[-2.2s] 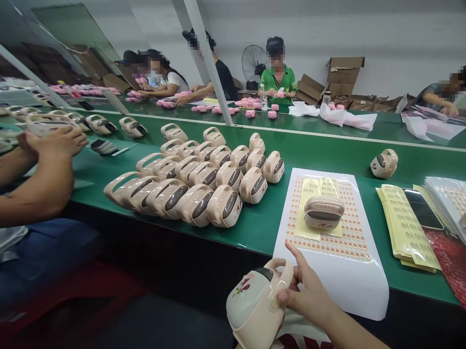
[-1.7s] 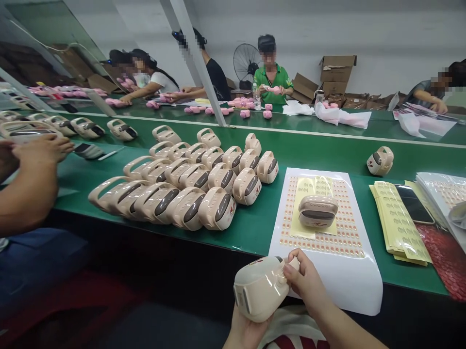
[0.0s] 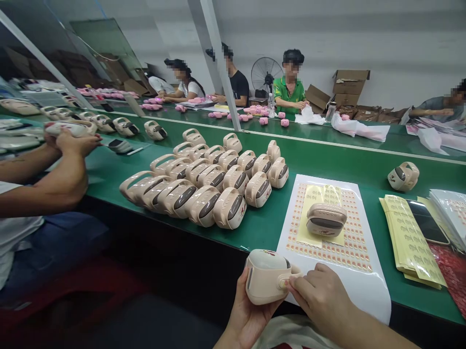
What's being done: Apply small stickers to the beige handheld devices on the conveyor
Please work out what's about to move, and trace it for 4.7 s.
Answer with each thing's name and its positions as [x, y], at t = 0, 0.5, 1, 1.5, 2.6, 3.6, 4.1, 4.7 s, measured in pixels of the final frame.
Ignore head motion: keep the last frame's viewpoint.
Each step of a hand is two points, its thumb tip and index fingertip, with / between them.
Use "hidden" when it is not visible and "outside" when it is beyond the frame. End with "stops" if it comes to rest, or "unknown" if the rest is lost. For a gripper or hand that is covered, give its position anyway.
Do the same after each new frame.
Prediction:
beige handheld device with handle: [268, 276] [263, 275] [264, 269] [295, 290] [295, 291] [340, 155] [354, 163] [372, 145]
beige handheld device with handle: [274, 150] [274, 150] [274, 150] [274, 150] [274, 150] [274, 150] [313, 132] [357, 103]
left hand: [253, 267]/[272, 259] [248, 268]/[266, 259] [246, 267]/[263, 251] [282, 316]/[287, 253] [283, 324]/[284, 258] [293, 163]/[291, 154] [306, 148]/[305, 144] [327, 168]/[328, 155]
right hand: [293, 281]/[298, 298] [291, 281]/[291, 295] [294, 265]/[294, 270] [294, 275]/[290, 259] [291, 294]/[289, 240] [342, 152]/[343, 150] [348, 159]/[352, 155] [336, 154]/[333, 154]

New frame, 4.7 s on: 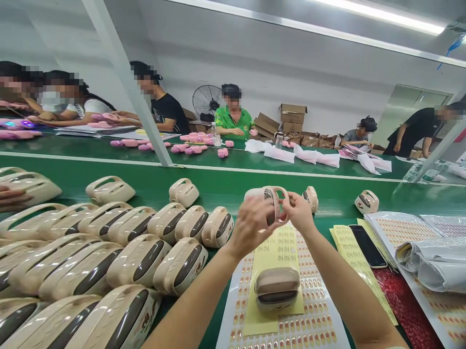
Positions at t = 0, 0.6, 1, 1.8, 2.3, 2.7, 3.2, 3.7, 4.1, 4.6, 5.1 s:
beige handheld device with handle: [264, 207] [242, 235] [234, 234] [240, 237] [244, 239] [248, 240] [252, 241] [247, 237] [212, 259] [208, 264] [208, 264]
beige handheld device with handle: [183, 192] [183, 192] [183, 192] [183, 192] [183, 192] [183, 192] [183, 192] [183, 192] [183, 192] [183, 192] [228, 188]
left hand: [272, 221]/[271, 206] [219, 234]/[238, 220] [216, 234]/[230, 223] [232, 233]/[240, 226] [241, 231]/[243, 226] unknown
right hand: [280, 200]/[279, 199] [294, 245]/[291, 248] [293, 249]/[291, 250] [276, 237]/[277, 238] [274, 231]/[277, 234] [259, 237]/[261, 238] [259, 237]/[260, 237] [268, 226]/[265, 219] [230, 241]/[215, 222] [274, 225]/[274, 217] [272, 229]/[276, 218]

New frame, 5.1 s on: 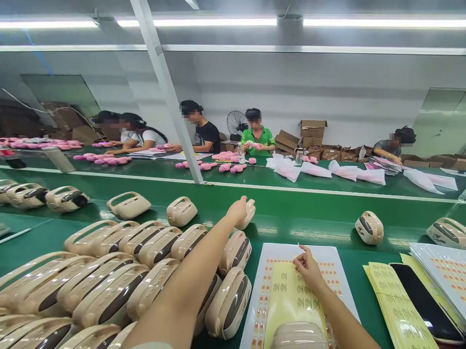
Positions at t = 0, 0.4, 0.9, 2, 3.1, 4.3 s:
beige handheld device with handle: [248, 223] [290, 216] [270, 269] [229, 289] [237, 281] [261, 284]
right hand: [294, 258]/[297, 244] [298, 224]/[300, 207] [291, 231]/[289, 220] [286, 266]/[287, 264] [284, 265]/[285, 262] [274, 271]/[278, 272]

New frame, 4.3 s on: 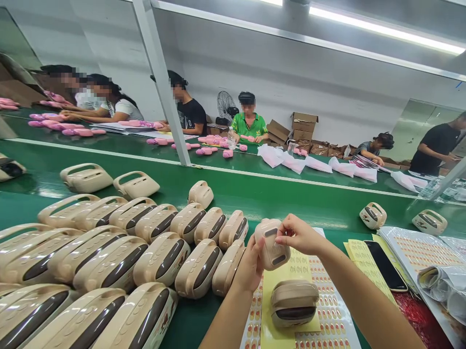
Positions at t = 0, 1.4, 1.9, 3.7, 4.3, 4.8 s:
beige handheld device with handle: [272, 243] outside [184, 336] [179, 342] stops
beige handheld device with handle: [200, 194] [200, 194] [200, 194] [252, 295] [207, 310] [239, 283]
left hand: [263, 235]/[266, 224] outside/[224, 311] [172, 348]/[162, 347] [196, 290]/[247, 265] [152, 328]/[188, 285] [221, 269]/[225, 250]
right hand: [274, 242]/[278, 242] [258, 293]/[236, 260] [278, 253]/[276, 227] [270, 239]/[264, 214] [271, 252]/[271, 249] [280, 244]/[284, 245]

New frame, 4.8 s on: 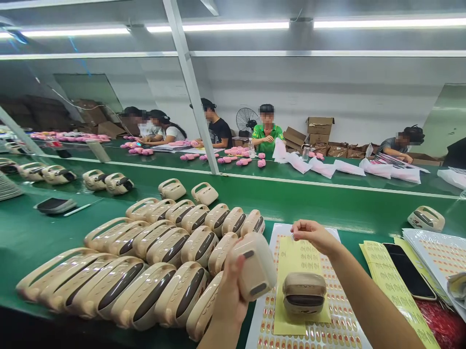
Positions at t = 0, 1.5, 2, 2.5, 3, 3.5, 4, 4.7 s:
beige handheld device with handle: [253, 266] [268, 217] [270, 228] stops
beige handheld device with handle: [205, 193] [205, 193] [205, 193] [229, 178] [263, 189] hidden hidden [267, 261]
left hand: [238, 252]/[242, 239] [238, 231]/[235, 211] [211, 187]/[207, 186] [236, 183]/[234, 182] [274, 224]/[270, 216] unknown
right hand: [288, 237]/[292, 238] [283, 204]/[278, 203] [280, 224]/[267, 216] [279, 224]/[270, 205] [282, 202]/[281, 188] [284, 234]/[283, 232] [281, 247]/[282, 246] [271, 259]/[278, 257]

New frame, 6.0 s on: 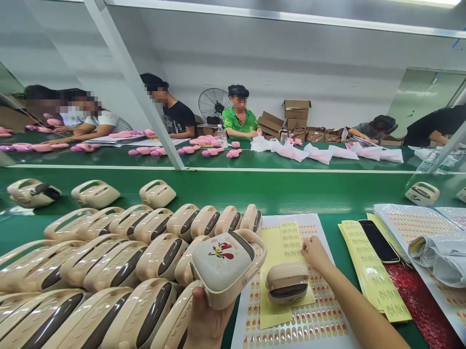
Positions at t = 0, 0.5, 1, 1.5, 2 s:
beige handheld device with handle: [224, 265] [240, 270] [254, 274] [266, 278] [268, 294]
beige handheld device with handle: [287, 282] [287, 282] [289, 282] [303, 282] [303, 282]
yellow sticker sheet: [282, 257] [282, 257] [279, 249] [291, 222] [358, 254]
right hand: [304, 250]/[302, 250] [272, 243]/[272, 228] [278, 221]/[282, 225] [322, 237]/[318, 234] [375, 273]/[369, 271]

